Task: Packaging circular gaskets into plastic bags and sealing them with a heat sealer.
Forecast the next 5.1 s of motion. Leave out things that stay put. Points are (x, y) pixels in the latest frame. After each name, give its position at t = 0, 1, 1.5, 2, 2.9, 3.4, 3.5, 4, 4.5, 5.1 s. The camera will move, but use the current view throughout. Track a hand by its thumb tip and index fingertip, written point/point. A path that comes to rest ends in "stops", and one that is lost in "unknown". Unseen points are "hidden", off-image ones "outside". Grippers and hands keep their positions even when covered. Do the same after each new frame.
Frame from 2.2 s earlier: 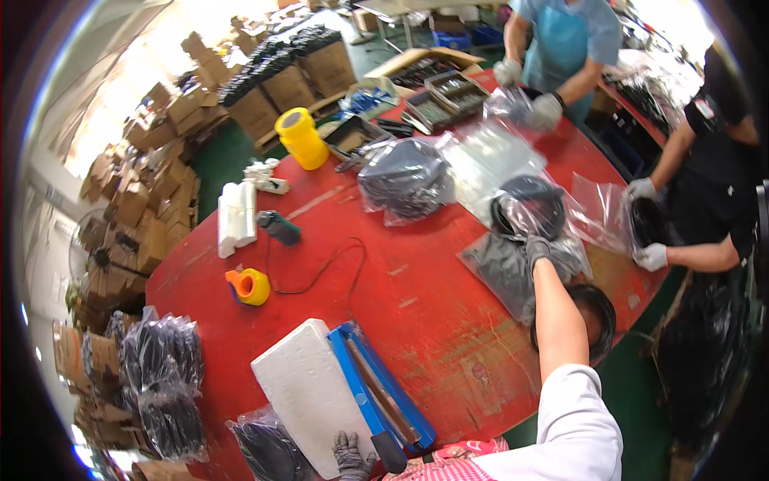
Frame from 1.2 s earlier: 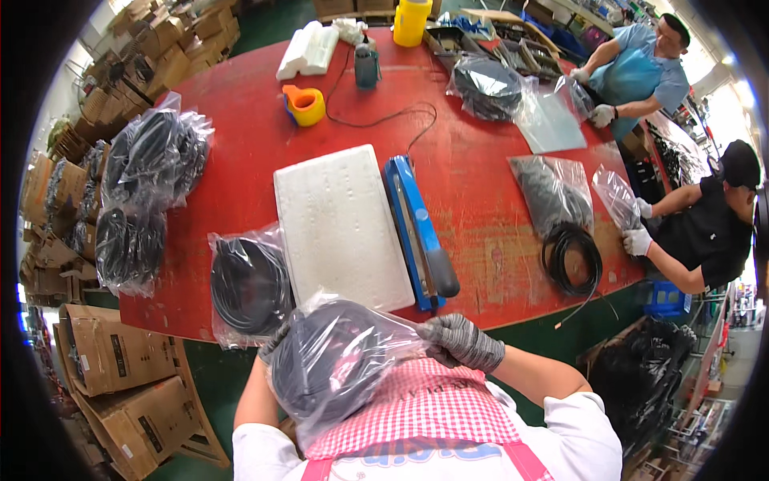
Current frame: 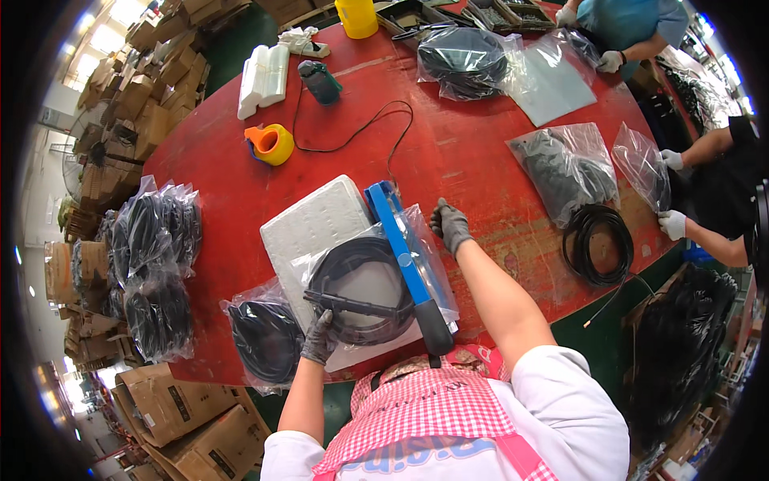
black gasket coil in clear plastic bag: (364, 289) (362, 294) (358, 295) (359, 296) (344, 307) (363, 294) (363, 294) (364, 324) (248, 351) (255, 342)
left hand: (329, 313)/(330, 299) (337, 315)/(333, 303) (333, 323)/(332, 314) (360, 334)/(355, 328) (367, 345)/(339, 324) (349, 268)/(328, 252) (349, 270)/(329, 254) (352, 320)/(343, 301) (240, 370)/(240, 360) (241, 356)/(249, 356)
right hand: (440, 198)/(433, 210) (431, 314)/(435, 284) (429, 315)/(433, 291) (436, 314)/(435, 288) (436, 312)/(435, 287) (435, 313)/(434, 289) (434, 312)/(433, 288) (435, 343)/(433, 346) (298, 339)/(301, 333) (299, 354)/(306, 341)

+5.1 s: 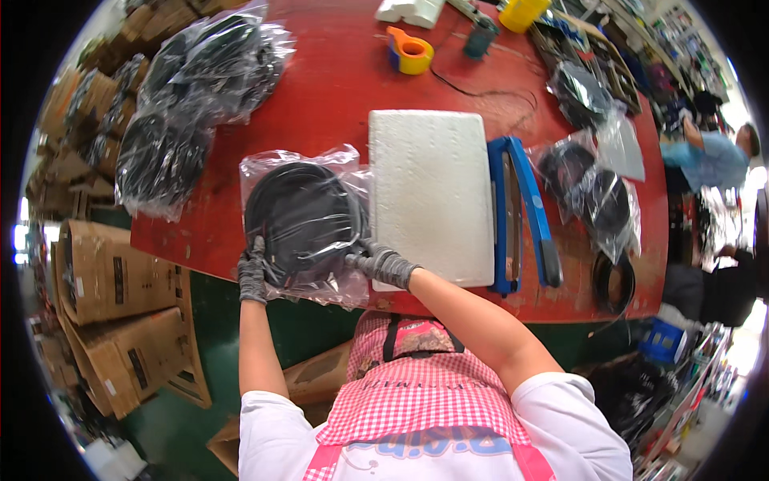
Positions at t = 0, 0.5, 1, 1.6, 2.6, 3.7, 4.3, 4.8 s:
black gasket coil in clear plastic bag: (607, 202) (607, 202) (607, 202) (649, 187) (451, 229) (423, 213) (451, 202) (442, 204)
blue heat sealer: (525, 213) (525, 213) (525, 213) (525, 213) (525, 213) (506, 201) stops
left hand: (261, 236)/(264, 243) (327, 243)/(304, 207) (419, 262)/(414, 232) (458, 249)/(458, 238) (438, 192)/(434, 186) (400, 174)/(399, 170) (409, 190)/(400, 171) (443, 241)/(443, 250)
right hand: (349, 259)/(355, 250) (506, 333)/(491, 320) (607, 256)/(598, 256) (640, 188)/(638, 179) (523, 286)/(516, 299) (503, 275)/(511, 251) stops

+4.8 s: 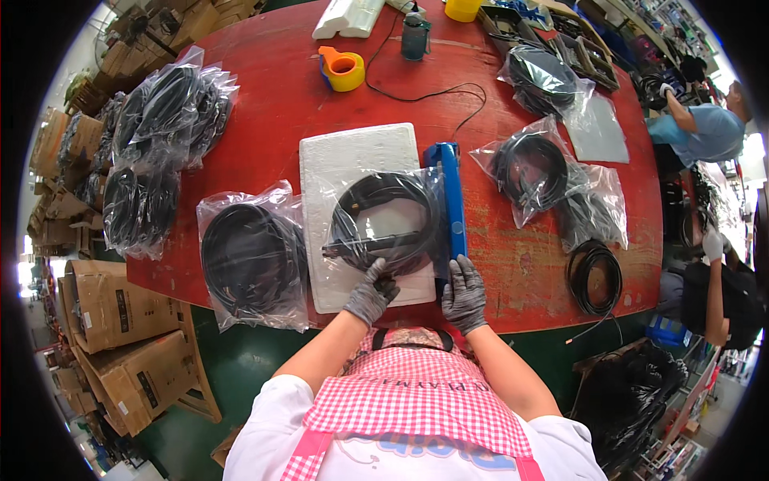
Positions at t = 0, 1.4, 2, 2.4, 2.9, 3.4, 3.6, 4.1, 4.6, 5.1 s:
black gasket coil in clear plastic bag: (382, 222) (336, 253) (245, 255) stops
black gasket coil in clear plastic bag: (530, 171) (530, 171) (530, 171) (530, 171) (530, 171) (524, 172) (548, 167) (495, 241) (379, 298) (384, 227)
blue heat sealer: (449, 214) (459, 227) stops
left hand: (381, 261)/(386, 269) (293, 285)/(290, 261) (207, 246)/(209, 234) (239, 260)/(218, 230) (305, 276)/(292, 239) (299, 275)/(306, 265) (335, 283)/(330, 264) (340, 277)/(392, 286) (333, 296)/(339, 293) (347, 218)/(345, 220)
right hand: (451, 286)/(456, 262) (389, 263)/(392, 241) (264, 269)/(277, 279) (318, 325)/(321, 327) (570, 203)/(562, 207) (559, 171)/(555, 170) (570, 165)/(563, 159) (575, 347)/(576, 337) (456, 325)/(453, 333) (491, 251)/(486, 257)

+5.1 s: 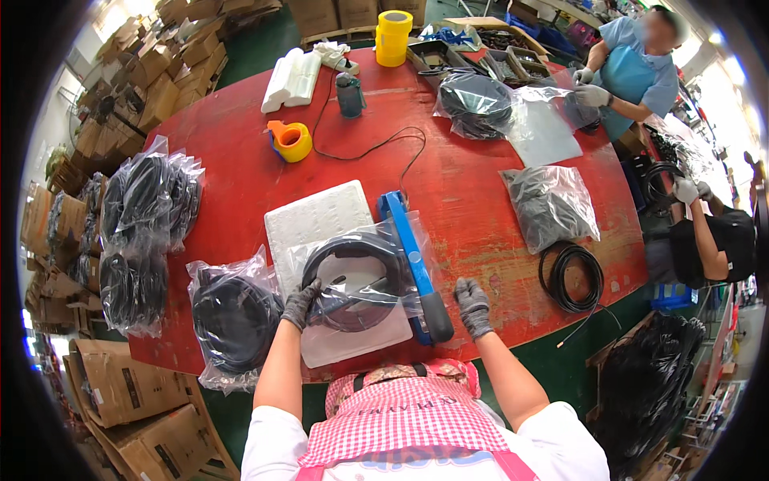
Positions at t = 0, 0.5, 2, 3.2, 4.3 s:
black gasket coil in clear plastic bag: (354, 280) (354, 283) (354, 282) (367, 333) (220, 327)
left hand: (318, 279)/(318, 281) (322, 284)/(319, 280) (323, 282)/(323, 278) (354, 372)/(348, 365) (198, 334)/(206, 315)
right hand: (454, 282)/(452, 288) (413, 322)/(415, 302) (420, 322)/(417, 314) (399, 337)/(392, 334) (265, 287)/(277, 277)

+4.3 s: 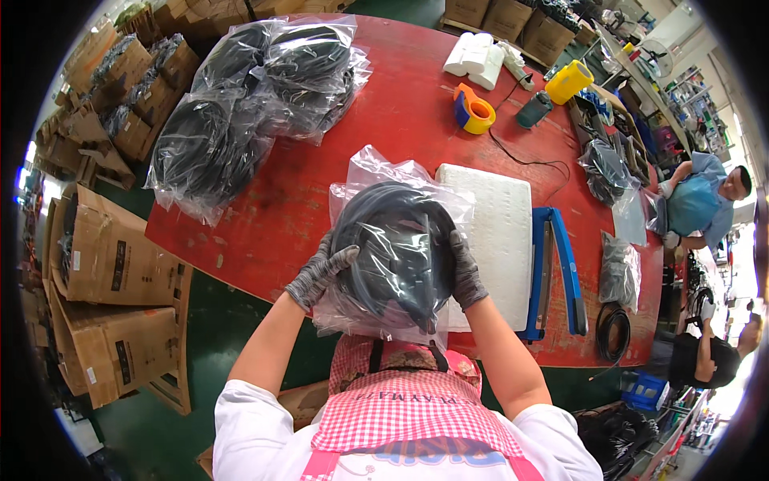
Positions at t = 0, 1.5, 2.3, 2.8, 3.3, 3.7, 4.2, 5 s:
black gasket coil in clear plastic bag: (394, 255) (318, 243) (267, 161) (260, 147) stops
black gasket coil in clear plastic bag: (655, 213) (655, 213) (655, 213) (655, 213) (655, 213) (655, 213) (588, 243) (621, 313)
black gasket coils in clear plastic bags: hidden (366, 262) (316, 182) (308, 182) stops
left hand: (353, 251)/(342, 230) (336, 236)/(324, 206) (272, 144)/(270, 124) (281, 132)/(277, 117) (447, 272)/(435, 225) (458, 294)/(452, 255) (486, 334)/(481, 294) (495, 303)/(497, 293)
right hand: (453, 234)/(447, 228) (371, 268)/(349, 283) (332, 179)/(306, 182) (386, 279)/(377, 293) (604, 310)/(594, 318) (618, 263)/(610, 266) (618, 250)/(613, 255) (622, 329)/(614, 344)

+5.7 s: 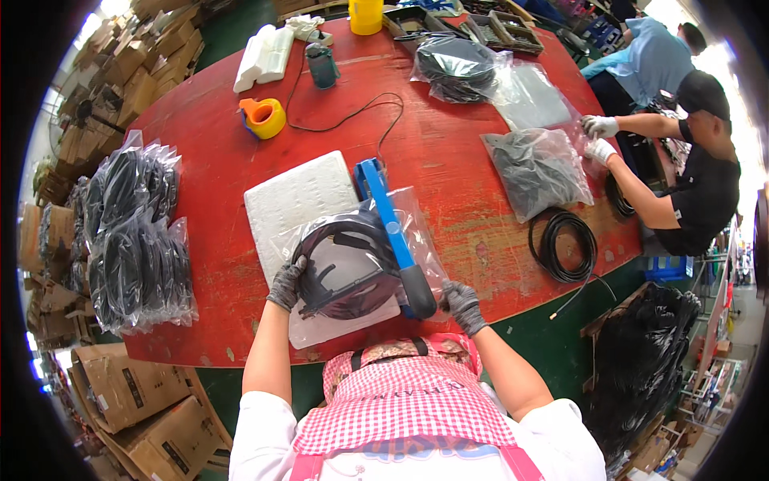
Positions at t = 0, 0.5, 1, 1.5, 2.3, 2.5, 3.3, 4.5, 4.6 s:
black gasket coil in clear plastic bag: (351, 267) (338, 266) (339, 267) (341, 265) (339, 265) (339, 265) (255, 284) stops
left hand: (304, 258)/(307, 252) (295, 263)/(297, 258) (300, 264)/(301, 256) (303, 262)/(303, 254) (300, 261)/(301, 255) (301, 262)/(301, 256) (233, 318)/(236, 309) (364, 264)/(348, 239) (378, 266)/(363, 240)
right hand: (451, 278)/(447, 298) (397, 301)/(401, 270) (406, 299)/(399, 289) (410, 299)/(403, 291) (409, 299)/(403, 292) (408, 300)/(403, 292) (442, 283)/(445, 273) (477, 174)/(473, 183) (483, 157)/(478, 166)

